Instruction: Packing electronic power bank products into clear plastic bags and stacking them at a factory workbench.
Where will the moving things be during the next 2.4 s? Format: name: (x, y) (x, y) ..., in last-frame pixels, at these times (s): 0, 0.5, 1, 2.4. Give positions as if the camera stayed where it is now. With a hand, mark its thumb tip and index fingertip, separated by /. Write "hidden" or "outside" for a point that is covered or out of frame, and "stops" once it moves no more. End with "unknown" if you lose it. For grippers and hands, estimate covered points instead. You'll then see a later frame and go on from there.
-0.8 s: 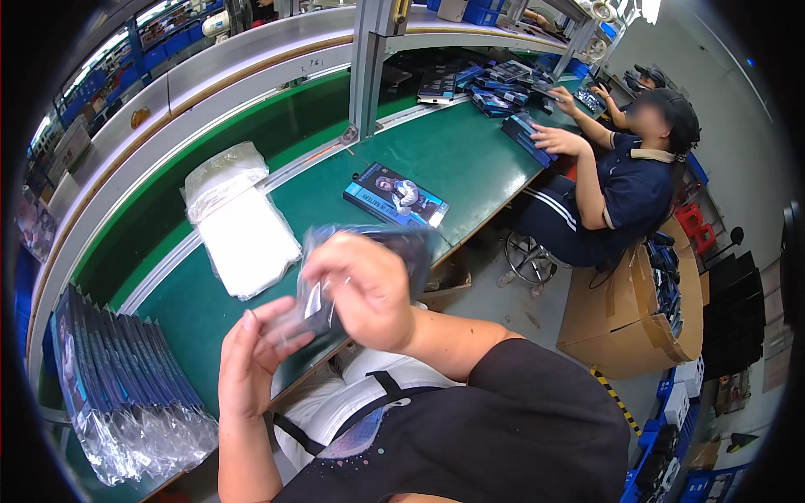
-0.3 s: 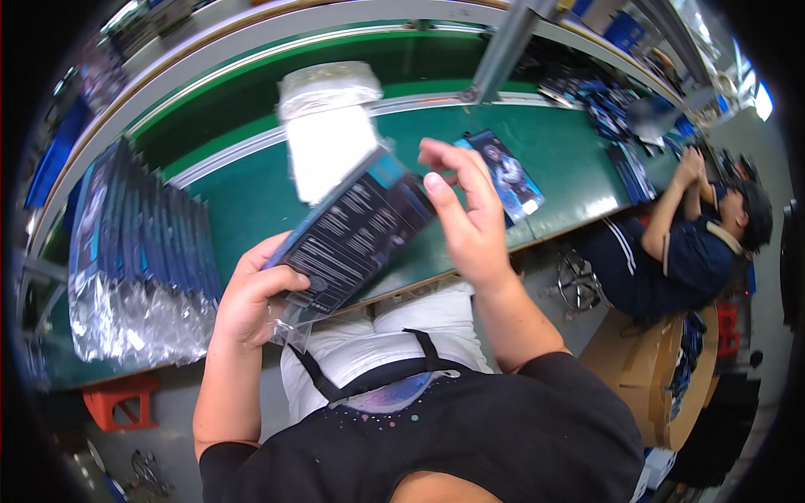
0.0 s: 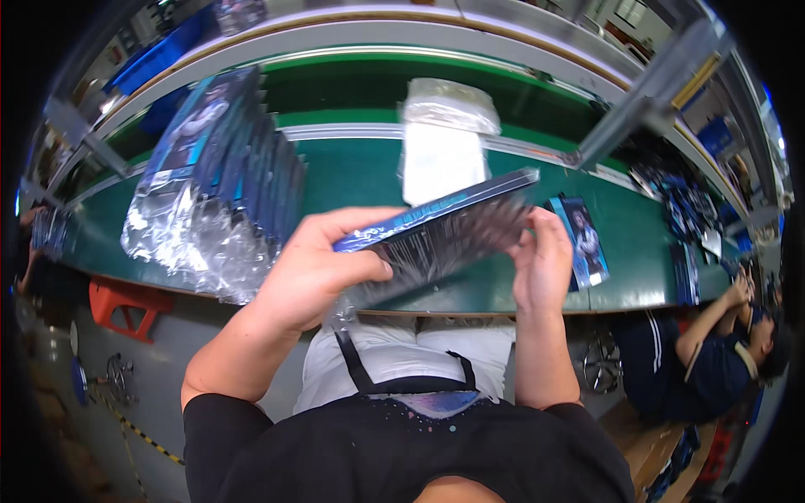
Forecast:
power bank box in clear plastic bag: (434, 239) (199, 129) (182, 125) (182, 125)
black and blue power bank box: (581, 241) (581, 241) (581, 241) (560, 235)
left hand: (378, 268)/(395, 214) (218, 153)/(183, 108) (113, 107)/(147, 115) (421, 211)/(434, 202)
right hand: (543, 212)/(529, 211) (533, 210)/(517, 211) (312, 88)/(321, 85) (556, 238)/(572, 218)

